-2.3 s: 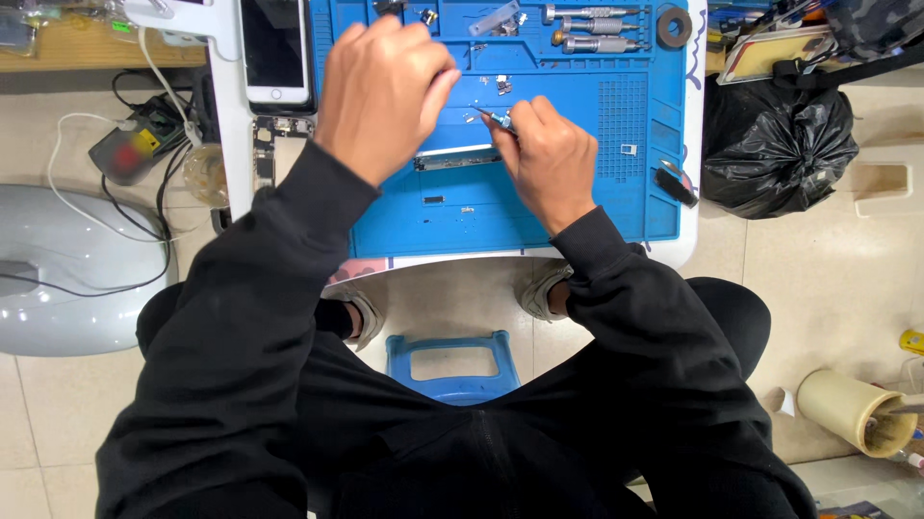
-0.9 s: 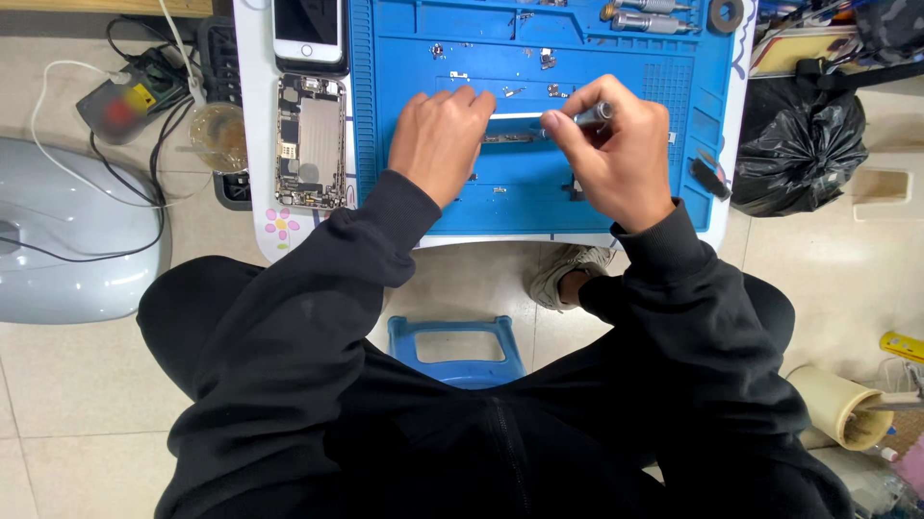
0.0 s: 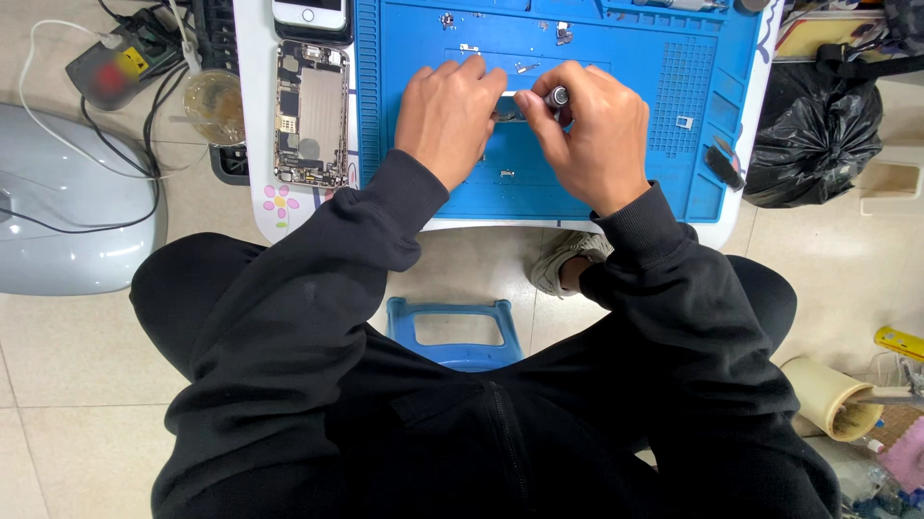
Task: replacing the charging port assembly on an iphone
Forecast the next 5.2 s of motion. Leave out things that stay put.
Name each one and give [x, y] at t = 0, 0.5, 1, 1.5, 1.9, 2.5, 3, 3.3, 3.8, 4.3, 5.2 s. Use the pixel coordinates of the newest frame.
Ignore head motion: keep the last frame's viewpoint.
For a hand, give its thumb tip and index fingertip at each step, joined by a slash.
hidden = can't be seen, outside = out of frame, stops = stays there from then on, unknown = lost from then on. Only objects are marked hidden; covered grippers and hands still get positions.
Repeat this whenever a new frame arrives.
light blue precision screwdriver: [553, 101] [553, 101] [536, 97] [536, 100] [536, 102] [537, 105] stops
left hand: [482, 112]/[483, 103] [481, 109]/[483, 103] [478, 101]/[484, 101] [479, 97]/[491, 89] [475, 96]/[486, 98] [478, 97]/[486, 99] [475, 97]/[488, 94] [470, 98]/[485, 98] [467, 100]/[484, 101] [473, 98]/[484, 99] [464, 108]/[485, 103]
right hand: [523, 91]/[541, 103] [520, 90]/[541, 104] [525, 85]/[539, 84] [527, 94]/[526, 79] [525, 88]/[530, 84] [509, 83]/[527, 79] [531, 93]/[524, 84] [533, 95]/[525, 81] [524, 92]/[524, 85] stops

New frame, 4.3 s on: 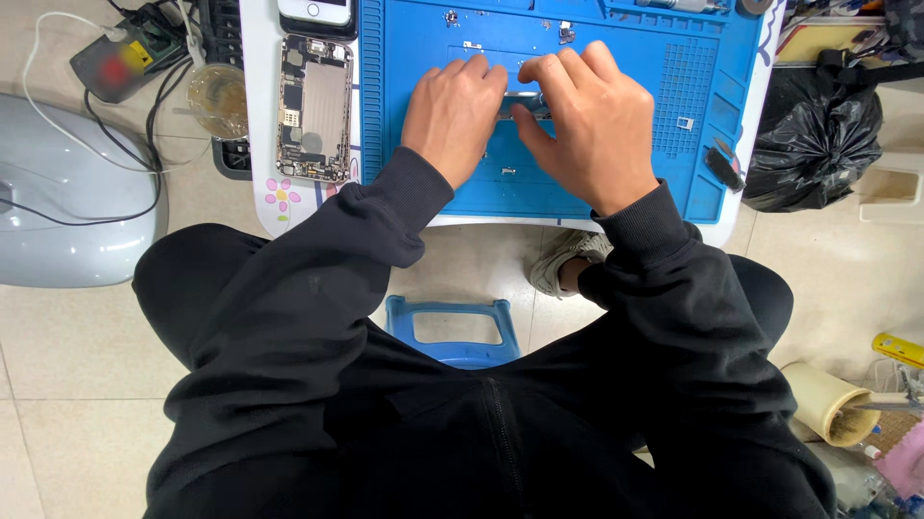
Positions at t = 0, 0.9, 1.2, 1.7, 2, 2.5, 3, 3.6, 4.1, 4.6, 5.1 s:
opened white iPhone with raised screen: [511, 104] [511, 106] [512, 105] [527, 105] [524, 108] [524, 106] [521, 107] [537, 112] [546, 112] stops
light blue precision screwdriver: [539, 104] [543, 107] [546, 104] [610, 58] [602, 61] [596, 64] [592, 66] [592, 81] stops
left hand: [477, 96]/[487, 97] [468, 105]/[488, 101] [467, 106]/[488, 101] [489, 109]/[490, 103] [520, 123]/[493, 105] [522, 57]/[521, 41] [527, 52]/[523, 58] outside outside outside [530, 103]/[527, 77]
right hand: [522, 100]/[531, 84] [539, 102]/[533, 87] [530, 86]/[535, 89] [632, 32]/[634, 40] [621, 46]/[617, 51] [618, 49]/[612, 55] [612, 52]/[609, 55] [611, 70]/[611, 70] [609, 68]/[608, 67] [610, 65]/[608, 65] [612, 61]/[609, 59]

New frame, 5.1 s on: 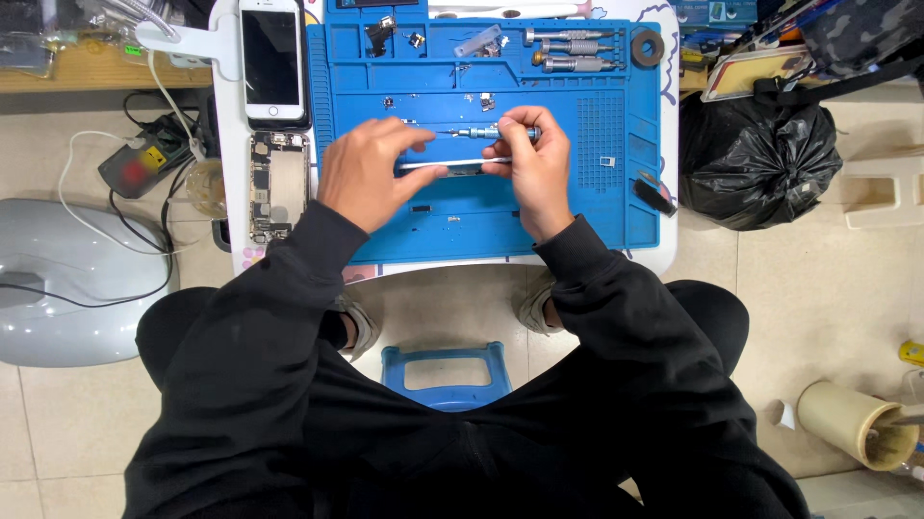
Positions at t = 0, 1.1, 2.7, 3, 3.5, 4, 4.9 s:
opened white iPhone with raised screen: [455, 167] [453, 159] [466, 156] [469, 156] [468, 149] [463, 155] [451, 161]
light blue precision screwdriver: [491, 133] [588, 64] hidden hidden hidden hidden hidden
silver-grey precision screwdriver: [567, 35] [567, 35] [567, 35] [567, 35] [861, 329] [694, 167] [503, 159]
left hand: [435, 163]/[431, 142] [424, 157]/[424, 158] [433, 156]/[439, 156] [435, 155]/[439, 154] [436, 150]/[439, 147] [435, 168]/[433, 150] [407, 154]/[428, 155]
right hand: [503, 121]/[503, 119] [581, 67]/[581, 59] [664, 330]/[674, 329] [685, 371]/[697, 374] [689, 391]/[705, 402] [688, 159]/[663, 149] [512, 157]/[483, 134]

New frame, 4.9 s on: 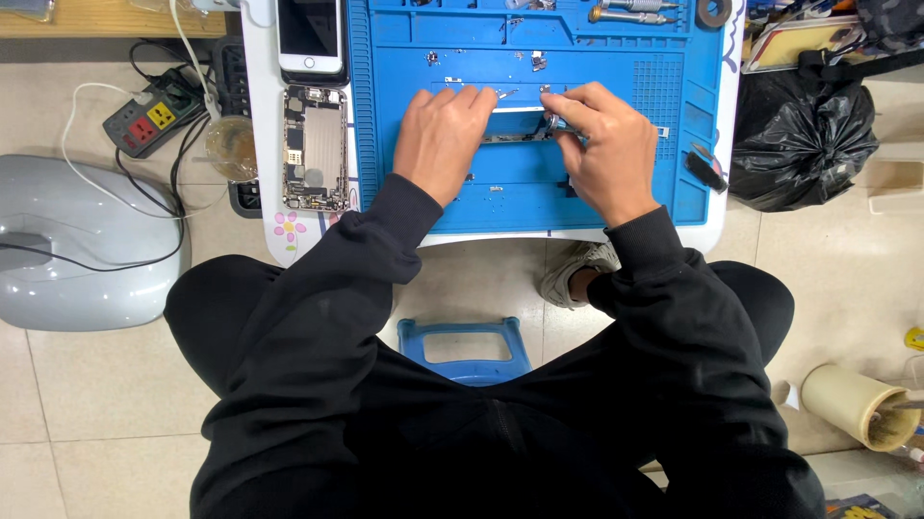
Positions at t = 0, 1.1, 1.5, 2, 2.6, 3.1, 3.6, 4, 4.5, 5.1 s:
silver-grey precision screwdriver: [562, 125] [554, 123] [553, 124] [552, 125] [550, 134] [548, 140] [546, 142] [543, 138] [542, 130] [613, 103]
left hand: [453, 117]/[478, 119] [457, 141]/[469, 163] [462, 137]/[475, 156] [492, 125]/[493, 134] [505, 13]/[497, 19] [509, 8]/[505, 17] [502, 22]/[491, 16] [492, 132]/[482, 117] [467, 127]/[491, 113] [497, 140]/[488, 122]
right hand: [570, 124]/[542, 97] [572, 123]/[545, 100] [570, 127]/[544, 103] [573, 128]/[545, 106] [569, 129]/[549, 121] [571, 131]/[551, 126] [573, 132]/[547, 126] [564, 132]/[539, 123] [563, 129]/[536, 117] [617, 76]/[596, 103]

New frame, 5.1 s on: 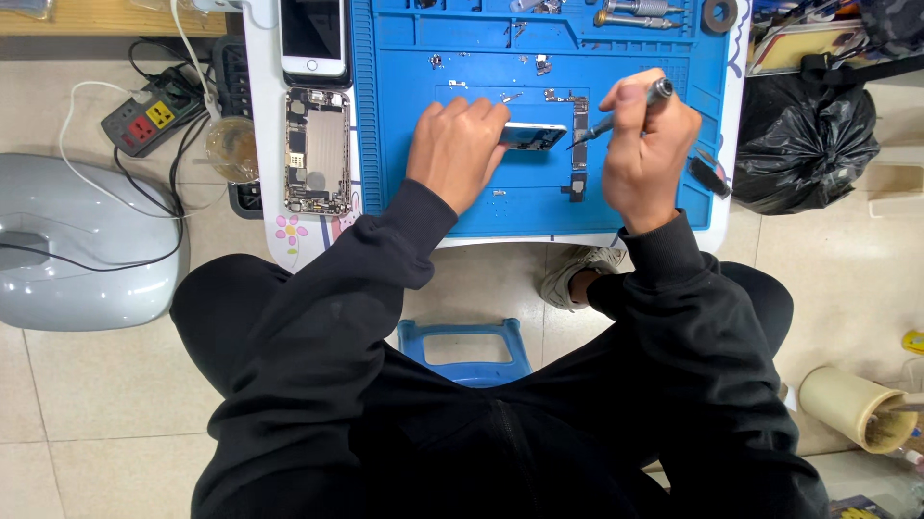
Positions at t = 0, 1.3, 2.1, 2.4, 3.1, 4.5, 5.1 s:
silver-grey precision screwdriver: [624, 114] [554, 134] [555, 134] [553, 134] [546, 131] stops
left hand: [503, 147]/[495, 129] [496, 139]/[494, 129] [477, 129]/[494, 124] [496, 133]/[496, 120] [493, 130]/[493, 123] [496, 132]/[495, 120] [498, 137]/[494, 121]
right hand: [630, 87]/[606, 112] [526, 123]/[545, 136] [527, 123]/[544, 135] [531, 120]/[545, 113] [534, 120]/[537, 114] [533, 121]/[531, 111] [532, 120]/[537, 121]

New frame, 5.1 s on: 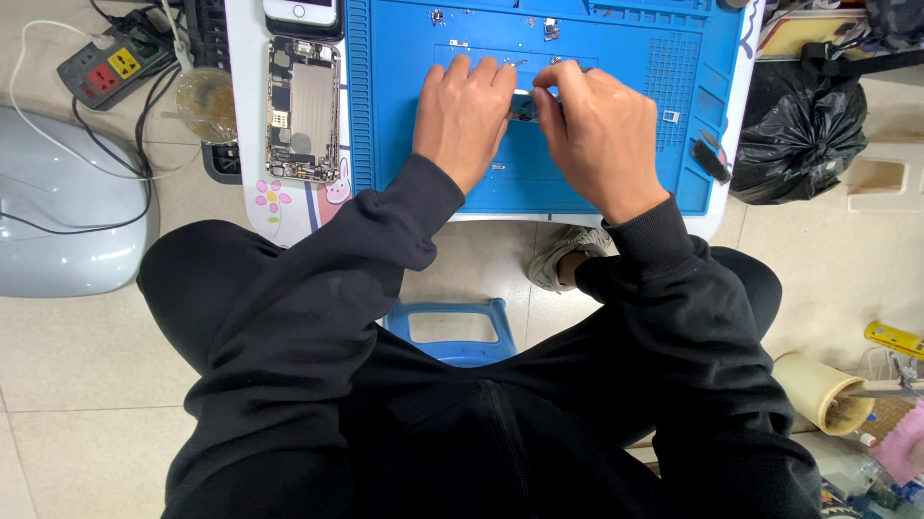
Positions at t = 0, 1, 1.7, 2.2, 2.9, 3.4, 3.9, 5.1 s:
right hand: [543, 86]/[548, 87] [541, 97]/[531, 86] [537, 86]/[542, 82] stops

